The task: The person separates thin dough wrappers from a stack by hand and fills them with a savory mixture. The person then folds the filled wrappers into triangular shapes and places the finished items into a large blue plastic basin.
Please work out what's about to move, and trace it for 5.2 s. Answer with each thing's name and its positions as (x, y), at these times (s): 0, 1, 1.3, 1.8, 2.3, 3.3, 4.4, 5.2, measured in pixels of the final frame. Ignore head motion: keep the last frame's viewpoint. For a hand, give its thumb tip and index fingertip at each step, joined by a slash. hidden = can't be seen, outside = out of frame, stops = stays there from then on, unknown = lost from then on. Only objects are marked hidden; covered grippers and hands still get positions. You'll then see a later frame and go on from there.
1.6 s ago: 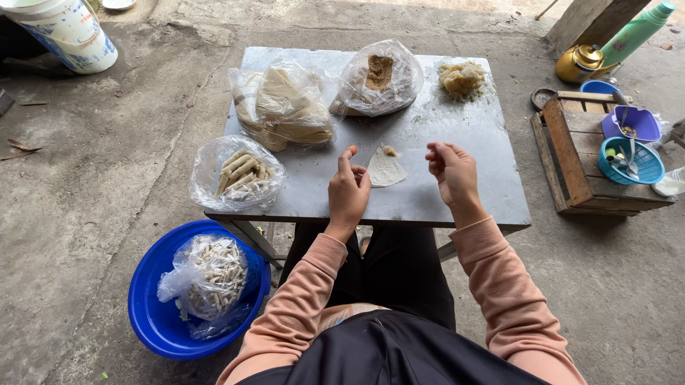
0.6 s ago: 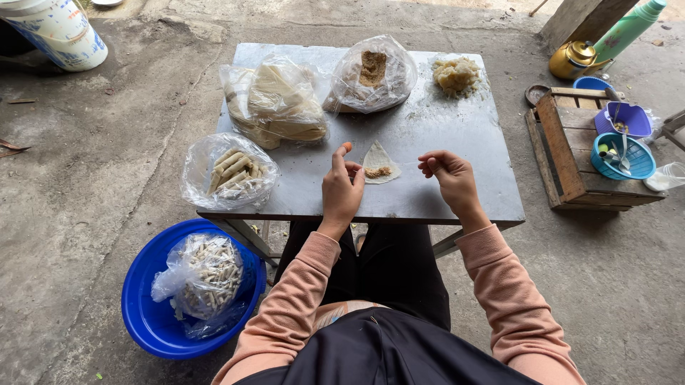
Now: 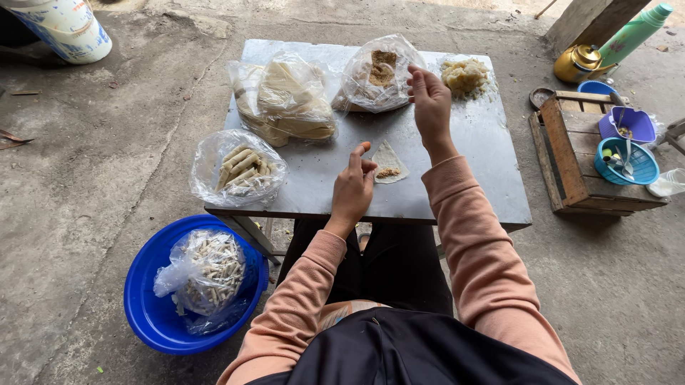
dough wrapper with filling: (389, 165) (385, 163) (383, 161) (386, 162) (381, 162) (382, 152) (385, 150) (386, 162)
left hand: (373, 170)/(367, 146) (381, 172)/(371, 145) (380, 171)/(372, 146) (380, 169)/(383, 153) (378, 166)/(373, 146) (380, 156)/(381, 142) (378, 154)/(373, 133) (379, 165)/(374, 145)
right hand: (418, 76)/(411, 69) (393, 174)/(396, 171) (390, 173)/(387, 170) (386, 182)/(385, 171) (384, 168)/(391, 162) (384, 163)/(389, 159) (389, 154)/(392, 152) (391, 163)/(395, 160)

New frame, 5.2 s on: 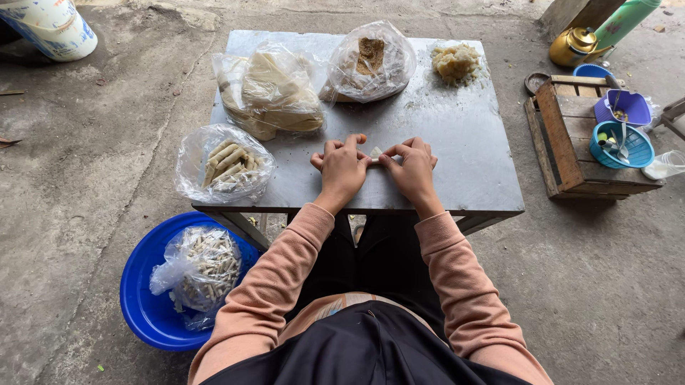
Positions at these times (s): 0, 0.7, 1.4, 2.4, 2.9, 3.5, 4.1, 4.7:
plastic bag of rolled snacks: (224, 165) (224, 165) (218, 167) (203, 188) stops
clear plastic wrapper bag: (274, 76) (274, 76) (274, 76) (330, 144) (410, 219) (393, 253) (393, 248) (338, 260)
stack of triangular dough wrappers: (267, 78) (267, 78) (267, 78) (313, 181) (380, 233) (358, 234) (359, 238) (369, 244)
left hand: (369, 161)/(363, 140) (330, 156)/(309, 131) (196, 178)/(164, 160) (314, 213)/(300, 190) (352, 224)/(380, 225) (326, 232)/(349, 216) (339, 232)/(361, 221) (241, 212)/(273, 187)
right hand: (381, 159)/(385, 156) (372, 155)/(377, 143) (255, 157)/(262, 135) (353, 113)/(351, 109) (483, 241)/(479, 243) (390, 266)/(392, 236) (374, 256)/(359, 235) (374, 264)/(357, 237)

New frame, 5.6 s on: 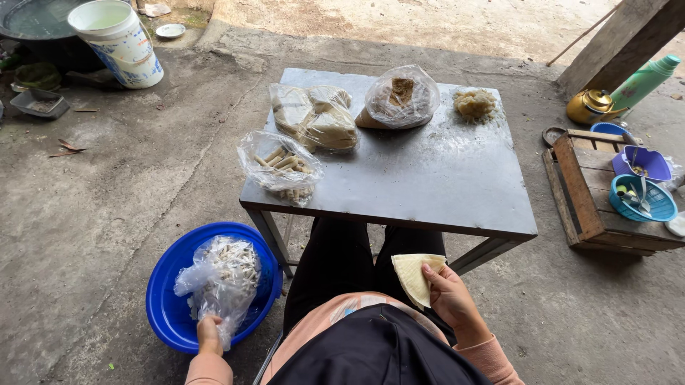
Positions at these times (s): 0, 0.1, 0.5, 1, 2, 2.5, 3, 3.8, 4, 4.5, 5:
clear plastic wrapper bag: (223, 310) (228, 322) (225, 323) (213, 307) (239, 299) (239, 299) (239, 299) hidden hidden hidden hidden
stack of triangular dough wrappers: (415, 276) (415, 277) (416, 277) (412, 275) (389, 237) (387, 227) (393, 197) (404, 162) (408, 156) (419, 142) (420, 142)
single triangular dough wrapper: hidden hidden hidden hidden hidden hidden (410, 164) (432, 102) (442, 72) stops
left hand: (214, 301)/(221, 299) (211, 316)/(216, 317) (178, 342)/(162, 362) (201, 299)/(159, 335) (374, 231)/(395, 228) (352, 217)/(395, 221) (390, 195)/(400, 192) (393, 153)/(404, 155) (386, 146)/(408, 151) (386, 136)/(425, 145) (401, 134)/(427, 146)
right hand: (428, 266)/(420, 262) (428, 266)/(420, 263) (429, 266)/(421, 264) (425, 267)/(417, 264) (395, 228)/(409, 206) (389, 248)/(388, 240) (417, 200)/(412, 194) (433, 166)/(430, 159) (432, 152)/(434, 144) (419, 160)/(421, 154) (425, 158)/(430, 148)

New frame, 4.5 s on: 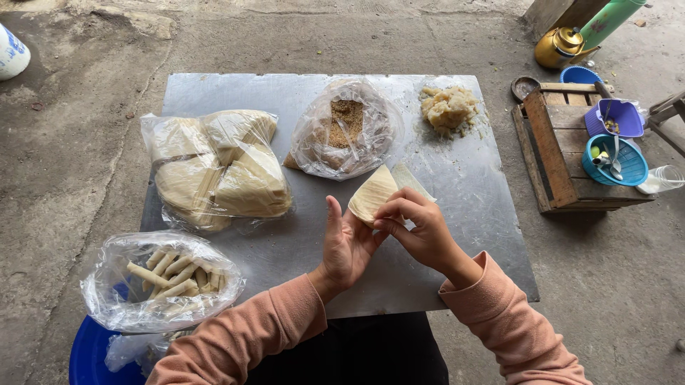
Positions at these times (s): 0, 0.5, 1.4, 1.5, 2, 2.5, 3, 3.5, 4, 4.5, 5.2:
single triangular dough wrapper: hidden hidden hidden (379, 187) (380, 199) (419, 173) (403, 182) (402, 182) (400, 179) (410, 172) (410, 172)
left hand: (323, 197)/(382, 190) (345, 192)/(385, 188) (371, 209)/(376, 181) (374, 207)/(379, 184) (381, 210)/(378, 180) (362, 198)/(368, 185) (355, 197)/(362, 185) (354, 196)/(364, 187) (354, 195)/(364, 184) (343, 194)/(387, 189) (355, 196)/(382, 183)
right hand: (376, 224)/(378, 215) (384, 215)/(390, 201) (384, 207)/(384, 201) (389, 203)/(387, 198) (383, 228)/(384, 197) (438, 165)/(431, 157) (415, 195)/(402, 189) (411, 200)/(400, 195) (401, 200)/(397, 190) (376, 225)/(382, 203) (381, 223)/(382, 204)

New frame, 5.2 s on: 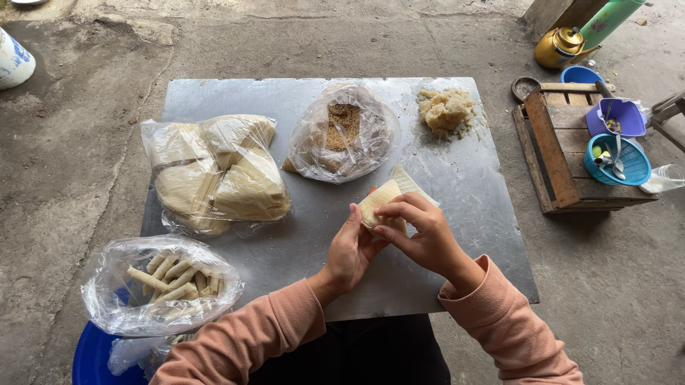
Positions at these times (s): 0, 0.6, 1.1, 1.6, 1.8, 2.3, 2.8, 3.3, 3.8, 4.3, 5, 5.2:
stack of triangular dough wrappers: (381, 206) (381, 210) (370, 213) (358, 203) (357, 206) (358, 203) (358, 203) (377, 204) (382, 212) stops
left hand: (351, 205)/(378, 191) (356, 207)/(378, 192) (367, 209)/(377, 197) (347, 199)/(359, 191) (346, 201)/(357, 191) (346, 200)/(359, 190) (343, 200)/(357, 190) (343, 202)/(374, 186) (356, 209)/(382, 194) (370, 216)/(389, 203) (378, 222)/(387, 195) (376, 220)/(388, 196)
right hand: (378, 232)/(379, 213) (387, 217)/(387, 211) (394, 210)/(390, 201) (416, 197)/(405, 182) (408, 210)/(398, 191) (406, 213)/(394, 198) (407, 215)/(395, 198) (373, 229)/(374, 211) (383, 226)/(379, 214) stops

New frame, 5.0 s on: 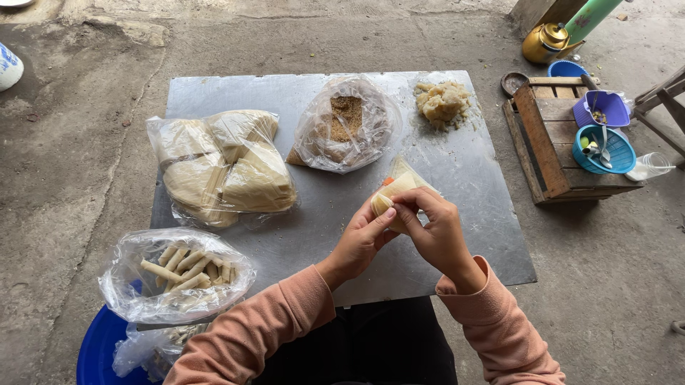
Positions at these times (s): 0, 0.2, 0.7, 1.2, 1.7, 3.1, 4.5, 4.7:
stack of triangular dough wrappers: (394, 201) (393, 201) (390, 199) (390, 201) (389, 206) (366, 196) (389, 197) (386, 197)
single triangular dough wrapper: hidden hidden hidden hidden (406, 197) (404, 182) (414, 177) (414, 177)
left hand: (386, 206)/(394, 181) (384, 204)/(394, 183) (383, 205)/(394, 185) (383, 204)/(395, 184) (383, 202)/(391, 184) (361, 194)/(359, 174) (356, 195)/(392, 187) (383, 206)/(384, 183)
right hand: (396, 206)/(393, 198) (395, 209)/(392, 199) (392, 211)/(393, 200) (398, 204)/(394, 197) (429, 188)/(416, 185) (414, 200)/(406, 195) (396, 216)/(394, 211) (399, 208)/(396, 203)

